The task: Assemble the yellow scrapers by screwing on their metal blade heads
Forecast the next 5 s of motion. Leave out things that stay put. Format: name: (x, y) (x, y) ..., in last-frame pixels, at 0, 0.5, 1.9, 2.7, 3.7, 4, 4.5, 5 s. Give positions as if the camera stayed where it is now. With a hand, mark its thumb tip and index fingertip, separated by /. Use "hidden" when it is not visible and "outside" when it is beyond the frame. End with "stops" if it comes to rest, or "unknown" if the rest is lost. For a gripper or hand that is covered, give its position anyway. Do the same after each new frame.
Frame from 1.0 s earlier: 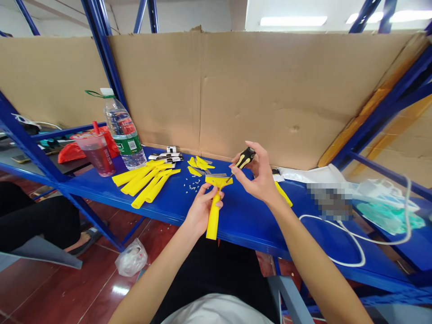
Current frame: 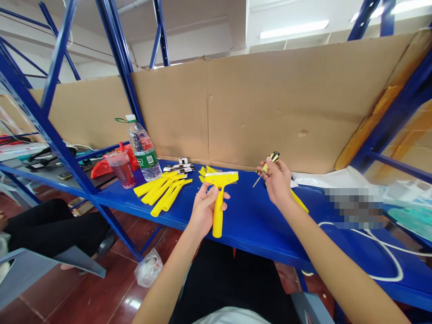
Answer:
black and yellow screwdriver: (267, 166) (256, 172) (255, 179) (192, 159) (255, 183) (269, 212) (272, 215) (274, 205)
yellow scraper with blade: (219, 202) (202, 205) (184, 186) (151, 183) (175, 177) (197, 182) (224, 199) (230, 197)
black and white cardboard blade sleeve: hidden hidden hidden hidden (235, 171) (243, 197) (243, 198) (235, 205)
left hand: (220, 189)/(214, 184) (205, 190)/(213, 182) (182, 177)/(190, 168) (145, 172)/(155, 165) (166, 169)/(180, 169) (200, 179)/(204, 175) (228, 203)/(232, 195) (231, 196)/(226, 194)
right hand: (266, 157)/(269, 161) (252, 165)/(256, 168) (237, 174)/(241, 179) (184, 161)/(188, 161) (246, 184)/(251, 188) (258, 212)/(254, 211) (261, 215)/(251, 205) (251, 202)/(256, 205)

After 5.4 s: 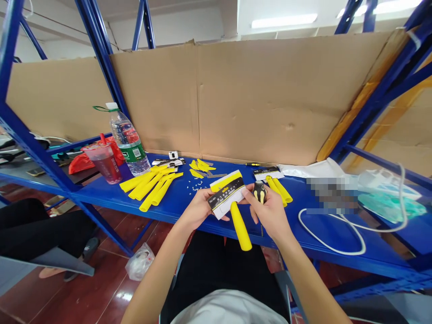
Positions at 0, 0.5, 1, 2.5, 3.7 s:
black and yellow screwdriver: (260, 194) (241, 208) (246, 207) (242, 216) (245, 220)
yellow scraper with blade: (236, 214) (222, 203) (227, 198) (229, 198) (224, 204)
black and white cardboard blade sleeve: (227, 194) (210, 185) (209, 173) (217, 185) (213, 188)
left hand: (233, 204)/(231, 195) (215, 183)/(213, 181) (188, 169)/(200, 167) (194, 178)/(222, 177) (208, 198)/(202, 185)
right hand: (240, 190)/(245, 191) (223, 209)/(224, 208) (228, 213)/(233, 214) (234, 211)/(226, 186) (232, 217)/(231, 217)

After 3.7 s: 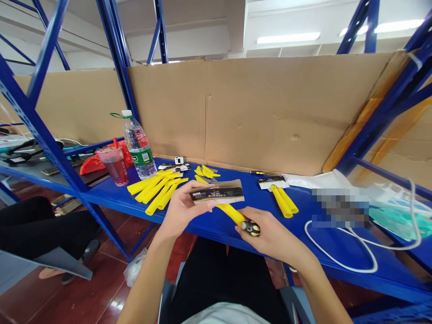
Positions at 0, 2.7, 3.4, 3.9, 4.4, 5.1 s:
black and yellow screwdriver: (250, 229) (226, 200) (219, 196) (220, 195) (220, 194) (224, 185)
yellow scraper with blade: (229, 212) (261, 190) stops
black and white cardboard blade sleeve: (218, 194) (253, 180) stops
yellow scraper handle: hidden hidden hidden hidden (150, 179) (194, 189)
right hand: (237, 225)/(236, 225) (217, 202)/(214, 193) (214, 198)/(215, 198) (213, 197)/(214, 197) (213, 196)/(216, 198) (219, 189)/(221, 190)

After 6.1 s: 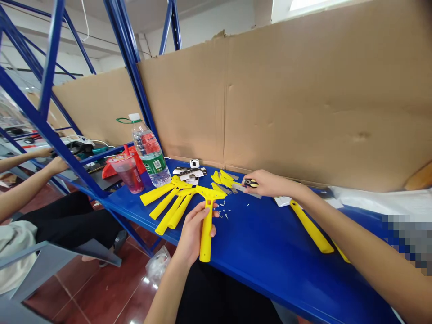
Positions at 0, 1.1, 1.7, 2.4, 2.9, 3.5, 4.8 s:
black and yellow screwdriver: (251, 183) (228, 197) (231, 180) (224, 173) (231, 162) (228, 166) (217, 183)
yellow scraper handle: (207, 221) (207, 255) (205, 253) (197, 241) (199, 242) (206, 240) (218, 238)
metal blade strip: (246, 191) (219, 206) (217, 212) (209, 207) (210, 207) (206, 201) (208, 201)
small yellow clamp plate: hidden hidden hidden (225, 181) (229, 176) (215, 183) (211, 202)
left hand: (212, 205)/(215, 204) (221, 222)/(221, 206) (212, 208)/(216, 221) (204, 201)/(211, 208) (206, 201)/(213, 211) (202, 199)/(204, 198) (214, 209)/(211, 211)
right hand: (243, 191)/(245, 190) (216, 210)/(232, 206) (219, 194)/(224, 193) (220, 177)/(223, 171) (225, 170)/(221, 167) (222, 182)/(217, 170) (217, 202)/(213, 193)

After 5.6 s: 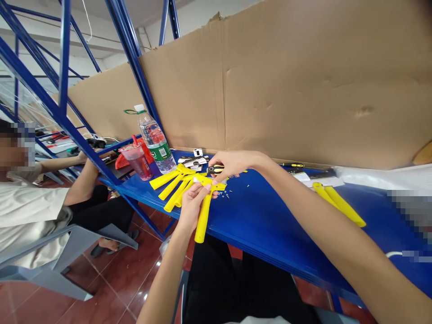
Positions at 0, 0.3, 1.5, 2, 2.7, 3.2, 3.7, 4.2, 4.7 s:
black and yellow screwdriver: (217, 169) (217, 169) (218, 170) (218, 170) (215, 167) (220, 160) (223, 180) stops
small yellow clamp plate: (210, 183) (210, 183) (212, 186) (212, 186) (214, 186) (206, 181) (201, 179) stops
left hand: (211, 185)/(209, 185) (213, 186)/(211, 186) (213, 188)/(212, 189) (213, 188)/(214, 186) (215, 190)/(216, 184) (207, 183)/(202, 188) (202, 182)/(197, 188) stops
right hand: (215, 186)/(218, 175) (217, 184)/(222, 175) (217, 192)/(219, 178) (218, 193)/(220, 179) (214, 191)/(215, 175) (212, 175)/(222, 171) (227, 197)/(227, 189) (224, 195)/(225, 189) (225, 192)/(229, 187)

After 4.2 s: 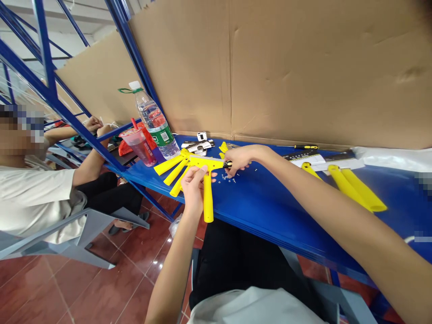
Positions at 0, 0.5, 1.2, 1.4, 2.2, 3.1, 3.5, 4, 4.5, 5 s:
black and yellow screwdriver: (228, 165) (229, 164) (223, 141) (215, 153) (220, 155) (237, 170) (238, 170) (232, 165) (233, 163) (243, 162)
small yellow clamp plate: (207, 163) (207, 162) (219, 167) (221, 171) (223, 174) (210, 164) (212, 163) (213, 164) (212, 164) (221, 168)
left hand: (208, 165)/(203, 171) (209, 166)/(203, 171) (221, 169)/(214, 174) (222, 171)/(215, 175) (223, 173)/(218, 176) (214, 166)/(208, 170) (215, 166)/(209, 170) (218, 166)/(209, 170) (217, 167)/(209, 171) (223, 173)/(214, 173)
right hand: (231, 179)/(231, 174) (231, 176)/(236, 171) (221, 153)/(227, 152) (215, 163)/(223, 159) (215, 167)/(217, 165) (230, 178)/(232, 178) (233, 177)/(237, 178) (226, 166)/(225, 165) (222, 169)/(223, 169) (226, 178)/(229, 169)

